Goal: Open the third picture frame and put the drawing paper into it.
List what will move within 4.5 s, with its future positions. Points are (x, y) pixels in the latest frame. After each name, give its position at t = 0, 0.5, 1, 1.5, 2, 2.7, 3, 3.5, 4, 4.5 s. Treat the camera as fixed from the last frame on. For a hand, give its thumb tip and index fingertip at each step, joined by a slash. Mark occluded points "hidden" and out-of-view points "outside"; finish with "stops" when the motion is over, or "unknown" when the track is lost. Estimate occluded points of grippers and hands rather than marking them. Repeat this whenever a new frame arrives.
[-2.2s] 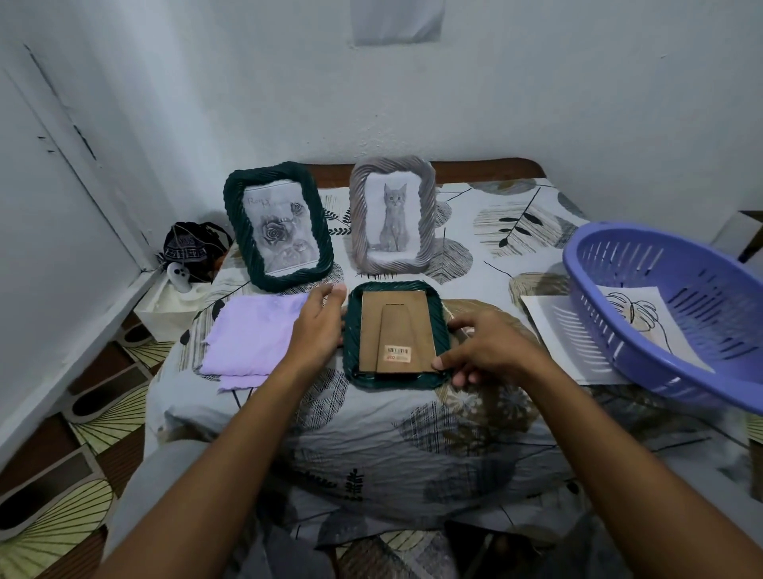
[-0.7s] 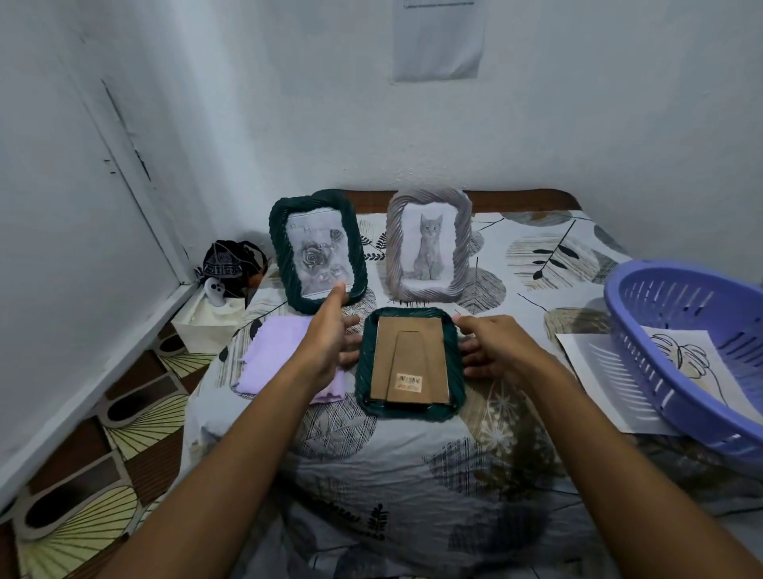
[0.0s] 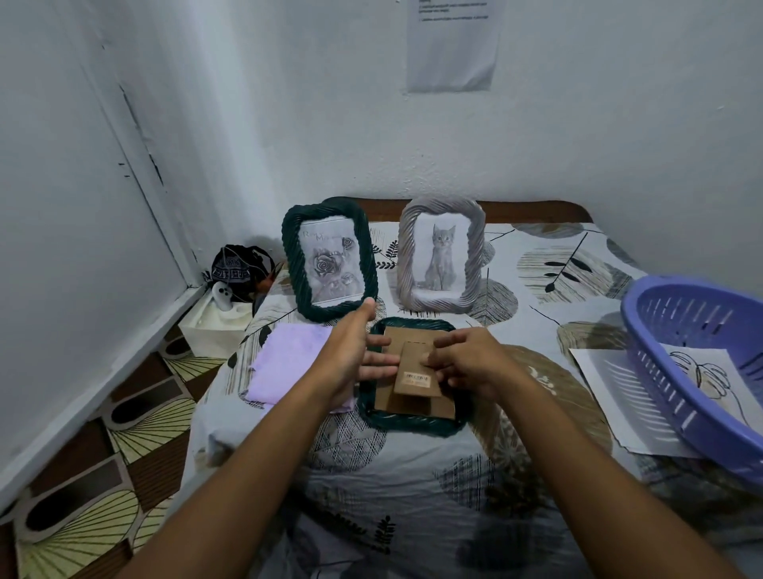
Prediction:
brown cardboard frame backing: (415, 371) (417, 366) (419, 365) (419, 354) (460, 351) (526, 375) (525, 377) (520, 378) (534, 377) (534, 377)
left hand: (373, 301)/(380, 312) (372, 307)/(379, 320) (378, 308)/(380, 318) (396, 337)/(399, 335) (408, 322)/(412, 339) (512, 426)/(504, 360) (516, 431)/(503, 369) (509, 415)/(494, 360) (430, 371)/(413, 325) (430, 372)/(407, 320)
right hand: (421, 365)/(431, 348) (436, 356)/(428, 344) (438, 356)/(431, 344) (426, 352)/(440, 341) (465, 357)/(477, 321) (530, 380)/(548, 348) (525, 379)/(552, 361) (520, 369)/(541, 356) (463, 358)/(455, 350) (435, 363)/(446, 350)

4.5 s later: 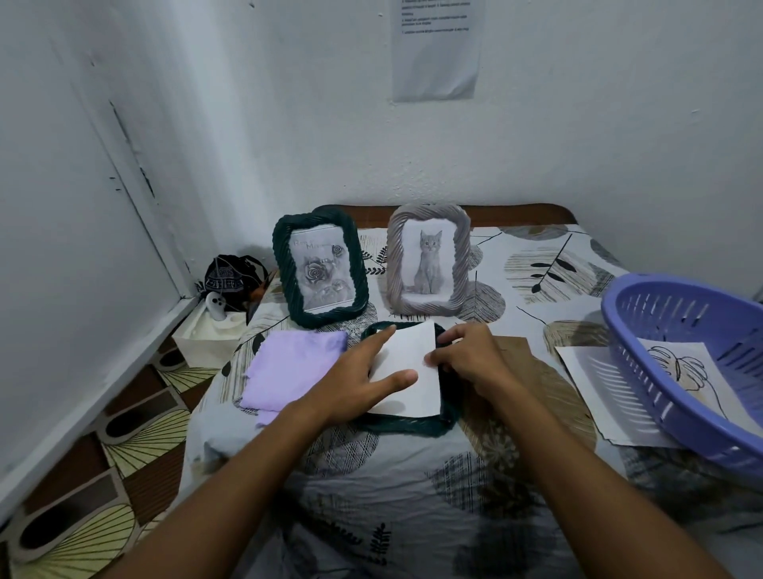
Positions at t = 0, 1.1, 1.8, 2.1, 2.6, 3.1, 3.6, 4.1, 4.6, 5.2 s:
white paper insert: (405, 370) (545, 344) (624, 384) (619, 393) (613, 398) stops
leaf drawing paper: (694, 381) (694, 381) (694, 381) (694, 381) (694, 381) (690, 384) (727, 328) (663, 299) (490, 324) (405, 369)
purple plastic basket: (705, 369) outside (755, 378) (743, 381) (728, 383) (719, 383) (711, 376) stops
left hand: (418, 373)/(396, 324) (513, 332)/(503, 318) (605, 366)/(593, 356) (596, 372)/(588, 368) (628, 325)/(600, 334) (646, 345)/(606, 336) (679, 300)/(675, 306) (643, 263)/(649, 275) (458, 290)/(463, 293) (387, 388)/(389, 349)
right hand: (425, 365)/(435, 352) (610, 332)/(623, 309) (634, 336)/(625, 319) (623, 343)/(615, 327) (691, 364)/(719, 358) (712, 397)/(747, 382) (726, 316)/(721, 319) (650, 292)/(648, 292) (509, 323)/(510, 296) (424, 363)/(428, 351)

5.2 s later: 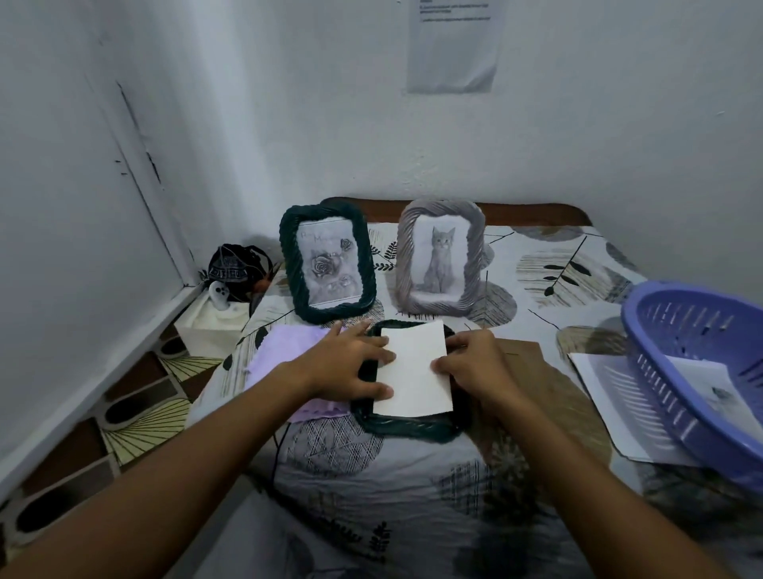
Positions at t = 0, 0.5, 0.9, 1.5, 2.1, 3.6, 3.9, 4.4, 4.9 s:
brown cardboard frame backing: (515, 375) (515, 375) (515, 375) (515, 375) (515, 375) (517, 383) (526, 370) (501, 315) (436, 345)
leaf drawing paper: (412, 370) (410, 375) (411, 374) (412, 374) (414, 374) (409, 407) stops
left hand: (393, 389)/(396, 349) (389, 397)/(391, 354) (388, 403)/(391, 347) (386, 406)/(391, 347) (388, 406)/(391, 348) (521, 321)/(523, 342) (503, 299)/(508, 319) (498, 308)/(483, 291) (431, 331)/(429, 321)
right hand: (432, 365)/(436, 353) (434, 385)/(430, 350) (434, 396)/(433, 355) (437, 402)/(435, 360) (439, 398)/(436, 356) (550, 376)/(540, 363) (543, 379)/(546, 353) (530, 332)/(535, 305) (450, 358)/(459, 314)

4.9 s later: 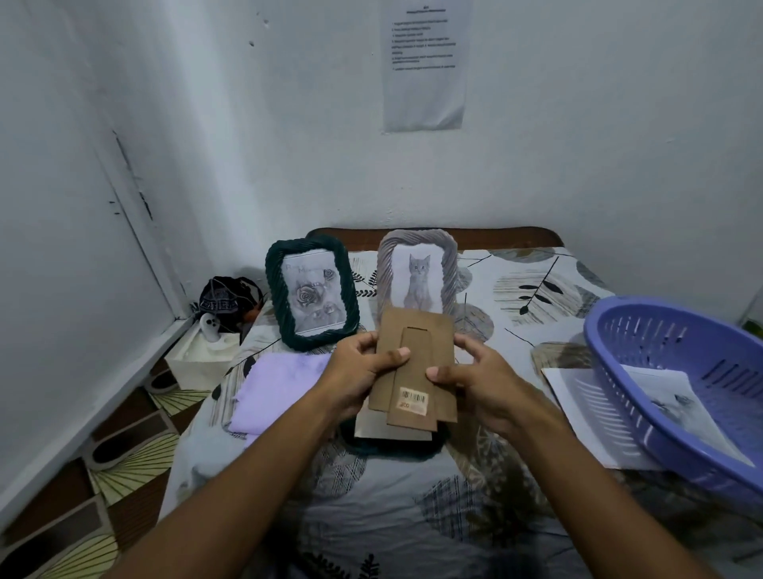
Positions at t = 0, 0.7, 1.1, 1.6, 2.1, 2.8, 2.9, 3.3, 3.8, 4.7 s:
brown cardboard frame backing: (415, 365) (399, 384) (396, 385) (396, 383) (396, 383) (395, 386) (396, 389) (394, 394) (394, 397) (407, 400)
left hand: (408, 352)/(406, 343) (368, 429)/(380, 384) (364, 432)/(378, 384) (364, 431)/(378, 383) (363, 432)/(378, 384) (358, 405)/(366, 375) (359, 410)/(366, 381) (360, 425)/(364, 388) (362, 415)/(365, 393) (362, 343)/(367, 352)
right hand: (425, 377)/(434, 335) (413, 394)/(419, 367) (403, 392)/(407, 365) (405, 389)/(412, 366) (405, 389)/(407, 366) (404, 392)/(408, 372) (404, 393)/(415, 367) (399, 395)/(420, 383) (396, 403)/(415, 396) (447, 376)/(448, 365)

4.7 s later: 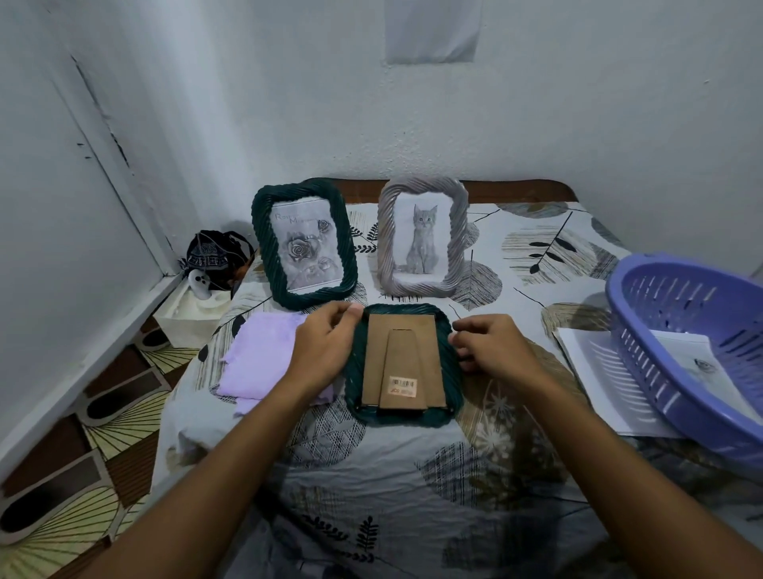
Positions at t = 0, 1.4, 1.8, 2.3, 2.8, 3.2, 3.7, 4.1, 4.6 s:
left hand: (360, 302)/(366, 312) (372, 318)/(376, 311) (372, 318)/(376, 310) (371, 318)/(376, 310) (373, 316)/(375, 311) (373, 316)/(376, 311) (376, 322)/(378, 317) (383, 423)/(365, 400) (390, 420)/(361, 390)
right hand: (452, 338)/(453, 326) (441, 317)/(438, 315) (440, 317)/(439, 316) (381, 313)/(412, 306) (380, 312)/(413, 303) (447, 303)/(442, 297) (451, 331)/(448, 318) (450, 414)/(454, 394) (439, 422)/(456, 394)

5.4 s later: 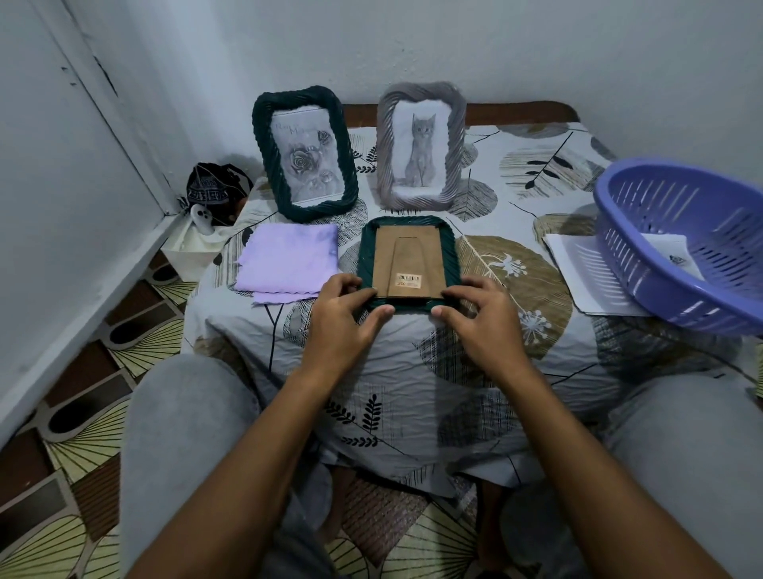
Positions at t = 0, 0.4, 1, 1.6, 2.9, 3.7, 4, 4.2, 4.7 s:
dark green woven picture frame: (408, 264) (408, 264) (408, 264) (408, 264) (409, 258) (435, 195) (430, 223) (433, 237) (432, 259)
leaf drawing paper: hidden hidden hidden hidden hidden hidden (432, 212) (436, 228) (433, 250)
left hand: (389, 306)/(370, 285) (391, 307)/(367, 284) (390, 307)/(371, 288) (392, 305)/(368, 281) (391, 214)/(380, 222) (405, 135)/(425, 150) (386, 155)/(414, 169) (378, 185)/(413, 189) (368, 190)/(387, 226)
right hand: (436, 306)/(446, 285) (434, 307)/(452, 277) (436, 307)/(445, 285) (435, 306)/(451, 277) (452, 241)/(449, 235) (405, 170)/(412, 144) (483, 165)/(467, 187) (484, 201)/(459, 218) (469, 213)/(455, 234)

